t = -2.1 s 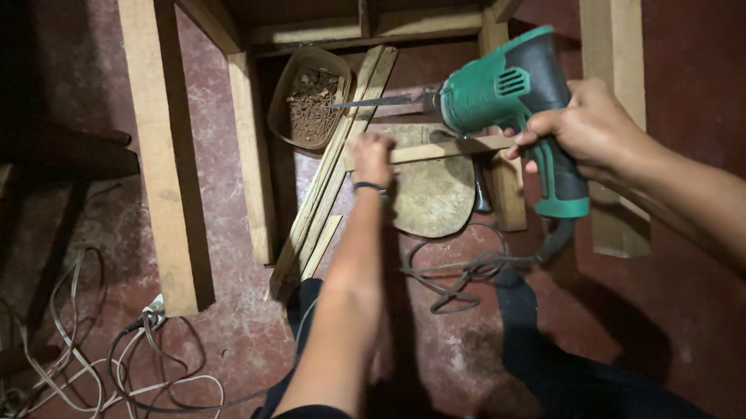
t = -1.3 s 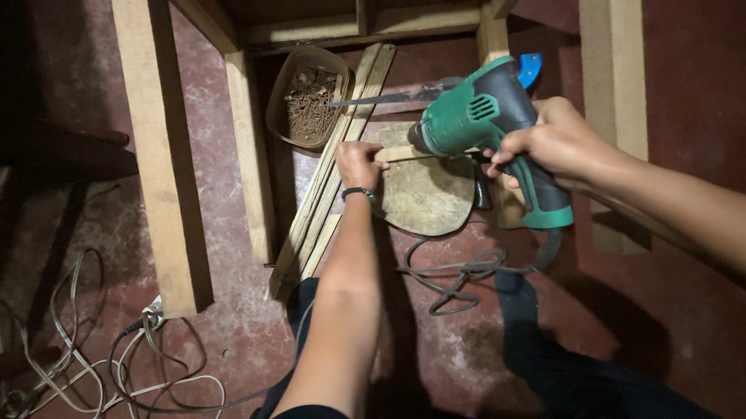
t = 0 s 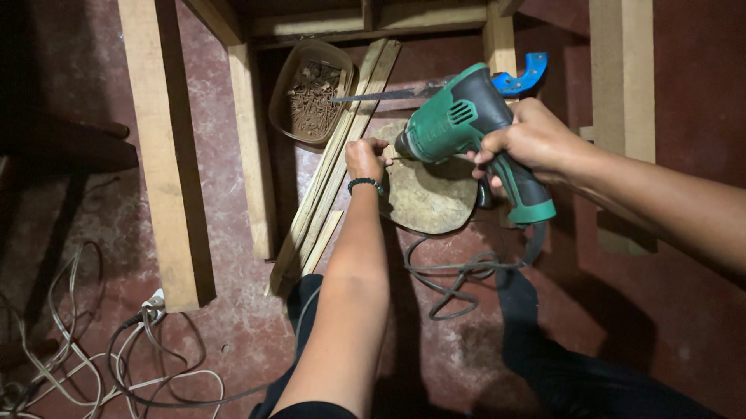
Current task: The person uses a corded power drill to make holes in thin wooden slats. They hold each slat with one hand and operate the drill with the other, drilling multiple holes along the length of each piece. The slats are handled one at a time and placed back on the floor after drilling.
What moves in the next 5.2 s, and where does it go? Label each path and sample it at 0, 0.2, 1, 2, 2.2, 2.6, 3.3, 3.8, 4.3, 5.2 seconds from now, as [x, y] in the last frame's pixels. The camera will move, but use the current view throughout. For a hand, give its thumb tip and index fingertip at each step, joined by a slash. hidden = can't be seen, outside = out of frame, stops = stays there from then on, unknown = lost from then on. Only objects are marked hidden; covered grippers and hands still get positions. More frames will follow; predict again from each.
green corded power drill: [464, 121] [464, 121] [471, 118] [476, 122] [474, 121] [475, 124] [447, 124] [454, 127] [454, 125] [441, 121]
left hand: [388, 161]/[383, 143] [387, 161]/[383, 142] [387, 159]/[383, 142] [387, 159]/[383, 142] [385, 158]/[383, 142] [384, 157]/[383, 141] [381, 158]/[382, 143] [378, 141]/[387, 145] stops
right hand: [482, 156]/[474, 148] [480, 157]/[475, 151] [487, 148]/[477, 137] [495, 153]/[484, 139] [491, 153]/[480, 143] [493, 158]/[482, 144] [466, 155]/[474, 143] [470, 157]/[475, 143] [468, 162]/[472, 153] [453, 151]/[459, 151]

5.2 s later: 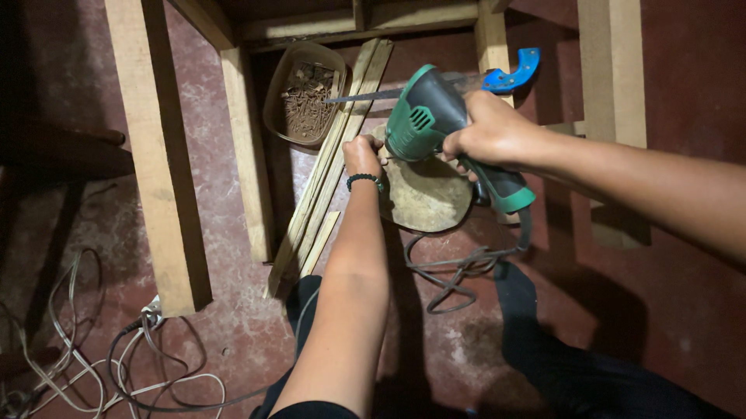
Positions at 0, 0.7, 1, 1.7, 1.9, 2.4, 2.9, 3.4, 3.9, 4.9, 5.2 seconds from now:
green corded power drill: [431, 120] [425, 119] [435, 117] [423, 112] [427, 114] [443, 107] [458, 91] [428, 116] [424, 120] [444, 127] [447, 126]
right hand: [445, 149]/[451, 149] [443, 150]/[448, 138] [446, 146]/[448, 141] [443, 140]/[438, 121] [446, 145]/[448, 131] [458, 136]/[451, 108] [474, 112]/[471, 113] [450, 147]/[453, 122] [445, 149]/[454, 131] [463, 160]/[466, 141] [466, 159]/[468, 143]

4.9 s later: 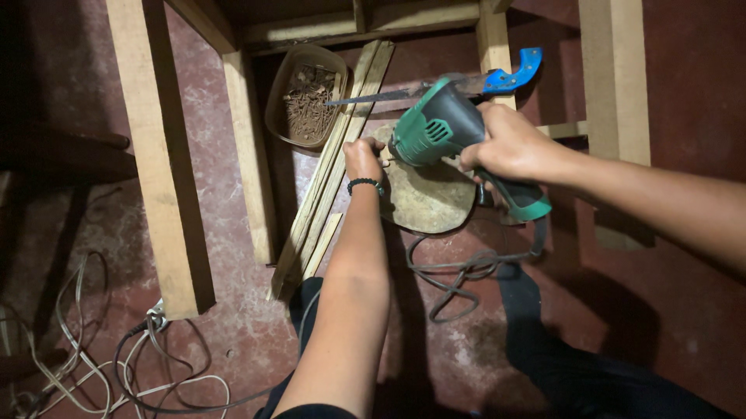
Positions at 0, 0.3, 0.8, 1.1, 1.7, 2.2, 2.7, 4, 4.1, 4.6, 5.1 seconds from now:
green corded power drill: [445, 129] [449, 128] [441, 125] [453, 122] [463, 141] [482, 133] [470, 107] [423, 101] stops
pale wooden slat: [465, 144] [465, 144] [465, 141] [467, 141] [466, 141] [465, 142] [459, 141] [472, 145] [473, 145] [463, 150] [427, 159]
left hand: [374, 149]/[380, 144] [375, 151]/[380, 145] [376, 150]/[380, 146] [375, 153]/[379, 146] [378, 160]/[377, 142] [369, 154]/[374, 143] [369, 154]/[373, 143] [380, 174]/[375, 153] [377, 172]/[373, 152] [391, 169]/[392, 141] [373, 155]/[380, 145]
right hand: [465, 161]/[468, 143] [468, 161]/[470, 144] [462, 154]/[465, 142] [470, 149]/[464, 135] [487, 166]/[483, 154] [500, 160]/[496, 147] [485, 125]/[482, 116] [449, 126]/[422, 119] [452, 125]/[423, 118] [454, 126]/[428, 118] [456, 129]/[428, 122]

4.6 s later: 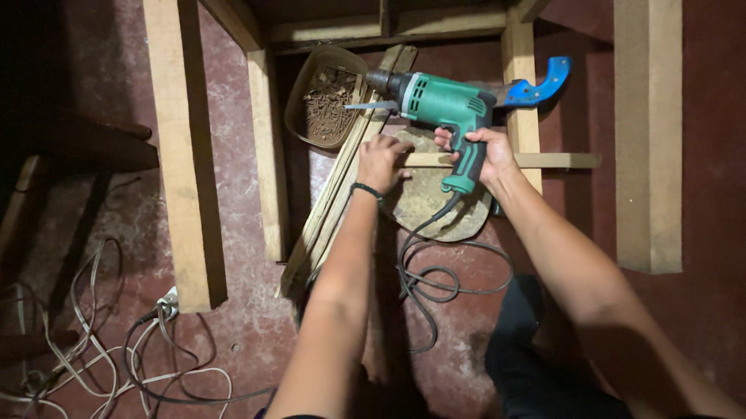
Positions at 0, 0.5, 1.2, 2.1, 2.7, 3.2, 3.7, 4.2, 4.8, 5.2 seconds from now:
green corded power drill: [449, 108] [449, 110] [450, 113] [453, 116] [451, 120] stops
pale wooden slat: [480, 161] [442, 167] [403, 160] [373, 120] [378, 125] [359, 125] [345, 127] [324, 125] stops
greenish wooden slat: [337, 175] [337, 175] [337, 175] [337, 175] [337, 175] [337, 175] [337, 175] [337, 175] [357, 160] [401, 147]
left hand: [406, 175]/[409, 147] [388, 159]/[397, 150] [370, 140]/[365, 136] [346, 84]/[345, 87] [396, 138]/[384, 144] [355, 132]/[356, 136] [345, 139]/[333, 131] [331, 150]/[317, 128] [337, 179]/[332, 172] [361, 141]/[352, 124]
right hand: [473, 136]/[447, 126] [475, 138]/[446, 130] [474, 142]/[446, 135] [475, 142]/[450, 146] [471, 147]/[449, 146] [469, 149]/[447, 146] [469, 153]/[448, 149] [467, 158]/[449, 151] [450, 151]/[448, 150] [453, 154]/[450, 152]

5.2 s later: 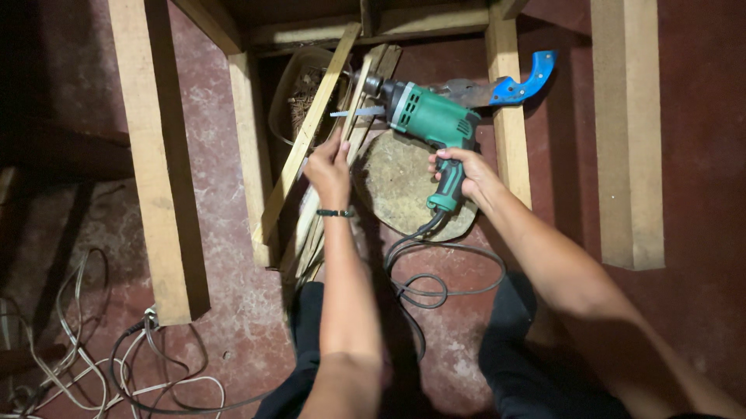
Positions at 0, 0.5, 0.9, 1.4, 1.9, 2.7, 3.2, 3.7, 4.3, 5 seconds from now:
green corded power drill: [435, 121] [481, 101] [480, 91] [474, 103] [468, 103] [475, 114] [475, 120] [482, 143] [485, 150] [488, 147]
greenish wooden slat: [335, 165] [333, 164] [385, 163] [388, 161] [391, 161] [342, 157] [330, 159] [314, 164] [300, 171] [300, 171]
left hand: [347, 143]/[336, 126] [359, 147]/[349, 128] [430, 156]/[437, 147] [346, 161]/[352, 149] [405, 169]/[408, 152] [340, 148]/[348, 145] [377, 148]/[385, 145] [374, 156]/[373, 145] [369, 144]/[375, 145] [368, 148]/[374, 145]
right hand: [441, 153]/[438, 151] [482, 142]/[472, 138] [480, 140]/[472, 135] [478, 146]/[470, 142] [473, 148]/[464, 144] [480, 158]/[472, 152] [482, 161]/[475, 156] [489, 178]/[492, 171] [496, 188]/[519, 173] [500, 183]/[514, 169]

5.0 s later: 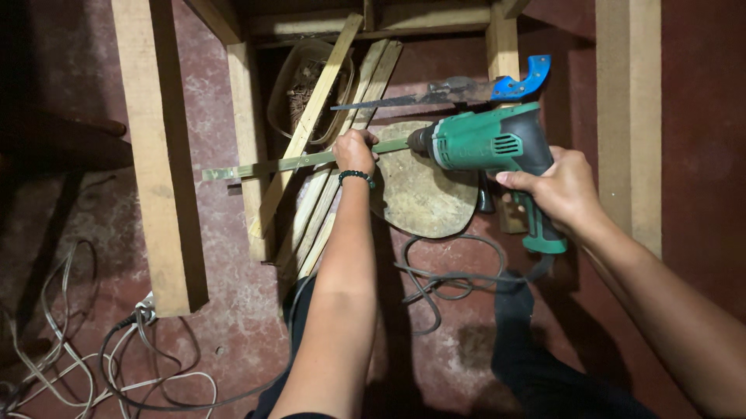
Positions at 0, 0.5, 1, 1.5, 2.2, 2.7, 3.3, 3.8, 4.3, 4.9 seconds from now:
green corded power drill: [490, 144] [489, 145] [489, 146] [489, 146] [479, 129] [481, 129] [468, 125] [464, 121] [470, 119] [454, 115]
right hand: [501, 180]/[515, 166] [502, 179]/[511, 167] [502, 180]/[513, 165] [502, 182]/[513, 170] [482, 164]/[503, 147] [489, 169]/[496, 161] [480, 165]/[485, 165] [474, 159]/[483, 159] [476, 153]/[481, 151] [463, 153]/[479, 152]

